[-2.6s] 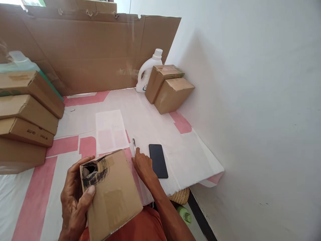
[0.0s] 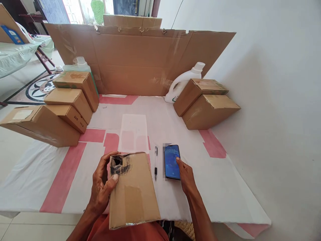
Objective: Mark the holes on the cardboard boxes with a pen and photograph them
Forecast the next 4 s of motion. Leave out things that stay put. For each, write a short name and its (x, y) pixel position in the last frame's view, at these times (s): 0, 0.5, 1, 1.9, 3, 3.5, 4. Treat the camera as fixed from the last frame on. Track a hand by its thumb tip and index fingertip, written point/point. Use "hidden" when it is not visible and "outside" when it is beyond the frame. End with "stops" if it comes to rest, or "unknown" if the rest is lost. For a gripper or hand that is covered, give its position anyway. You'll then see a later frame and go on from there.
taped cardboard box with blackened corner hole: (133, 191) (129, 188) (132, 170) (147, 152) hidden hidden (227, 127)
narrow cardboard box with white label and circled hole: (41, 126) (41, 126) (41, 126) (41, 126) (41, 126) (41, 126) (63, 138)
left hand: (117, 173)/(115, 154) (101, 163)/(109, 150) (109, 165)/(115, 156) (130, 171)/(125, 150) unknown
right hand: (176, 155)/(177, 168) (176, 160)/(176, 164) (139, 187)/(136, 170) unknown

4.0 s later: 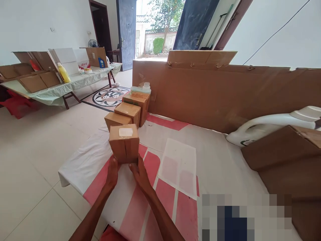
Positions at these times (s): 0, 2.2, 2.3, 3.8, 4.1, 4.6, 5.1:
narrow cardboard box with white label and circled hole: (124, 143) (218, 228) (215, 238) outside outside outside outside
clear pen with black cap: (226, 227) (226, 227) (226, 227) (208, 212) outside outside outside
left hand: (115, 157)/(120, 151) (188, 203)/(199, 191) (184, 211)/(195, 198) (193, 215)/(192, 190) (194, 223)/(195, 193) (199, 228)/(206, 200) (201, 226)/(204, 198)

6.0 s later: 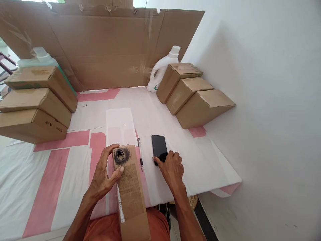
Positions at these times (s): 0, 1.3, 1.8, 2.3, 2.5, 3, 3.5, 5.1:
narrow cardboard box with white label and circled hole: (130, 191) hidden (125, 198) (124, 195) (124, 192) (124, 192) (119, 156) (239, 116)
black smartphone: (160, 149) (129, 187) (155, 157) (158, 153) stops
right hand: (155, 156)/(163, 154) (147, 172)/(117, 192) (165, 154)/(151, 162) (162, 150)/(163, 160) (162, 152)/(162, 157) (139, 190)/(134, 171) (128, 168)/(124, 153) (211, 135)/(212, 134)

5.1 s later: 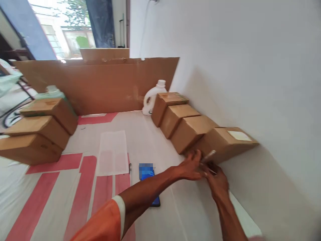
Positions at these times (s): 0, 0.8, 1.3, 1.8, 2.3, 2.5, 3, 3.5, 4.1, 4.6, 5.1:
narrow cardboard box with white label and circled hole: (223, 145) (198, 152) (177, 157) stops
flat cardboard box with printed text: (31, 149) (31, 149) (84, 159) (102, 174) (99, 177) (93, 186) (107, 166) (98, 222) outside (99, 230) (98, 230)
left hand: (214, 179)/(201, 150) (1, 149)/(6, 147) (66, 185)/(73, 171) (80, 194)/(91, 179) (72, 206)/(79, 178) (68, 199)/(74, 169) (92, 170)/(90, 153) (96, 186)/(97, 168) (91, 205)/(94, 185) (95, 206)/(96, 181) (96, 208)/(96, 181)
right hand: (203, 163)/(208, 162) (76, 171)/(79, 166) unknown

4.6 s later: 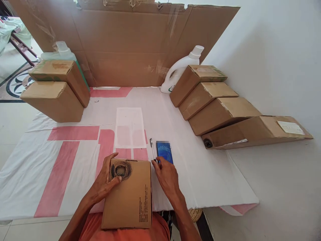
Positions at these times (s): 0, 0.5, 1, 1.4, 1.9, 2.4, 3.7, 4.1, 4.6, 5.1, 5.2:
flat cardboard box with printed text: (128, 194) (128, 194) (134, 200) (135, 199) (135, 196) (133, 194) (134, 188) stops
black smartphone: (165, 154) (165, 154) (165, 154) (165, 154) (165, 154) (165, 154) (168, 171) (130, 186) (130, 184) (152, 173) (162, 166)
clear pen with black cap: (152, 150) (151, 149) (156, 178) (150, 178) (165, 166) (151, 140) (142, 142) stops
left hand: (121, 175)/(116, 154) (121, 176)/(116, 154) (128, 182)/(124, 155) (126, 185)/(125, 154) (128, 184)/(123, 154) (121, 179)/(113, 156) (125, 175)/(116, 152) (124, 177)/(116, 154) (124, 176)/(116, 153) (123, 173)/(114, 153) (122, 172)/(114, 153)
right hand: (154, 160)/(154, 161) (155, 158)/(155, 161) (137, 172)/(134, 170) (133, 174)/(130, 175) (146, 162)/(145, 165) (148, 145)/(151, 145) (162, 180)/(158, 172) (144, 176)/(119, 185) (140, 175)/(119, 181) (164, 167)/(144, 174) (172, 161)/(162, 163)

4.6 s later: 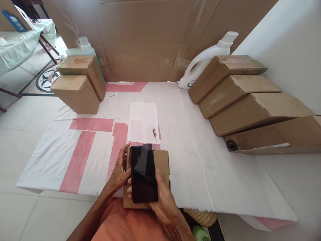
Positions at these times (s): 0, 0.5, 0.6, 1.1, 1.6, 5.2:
small plain cardboard box: (76, 94) (76, 94) (76, 94) (76, 94) (76, 94) (85, 115)
black smartphone: (144, 174) (168, 167) (178, 162) (178, 158) (173, 155) (173, 155)
left hand: (137, 166)/(130, 145) (136, 164)/(128, 145) (136, 163)/(127, 145) (136, 163)/(127, 145) (122, 175)/(119, 158) (81, 132)/(88, 125)
right hand: (154, 167)/(133, 171) (180, 162)/(157, 167) (189, 158)/(177, 159) (184, 156)/(182, 165) (162, 190)/(163, 170) (107, 130)/(111, 120)

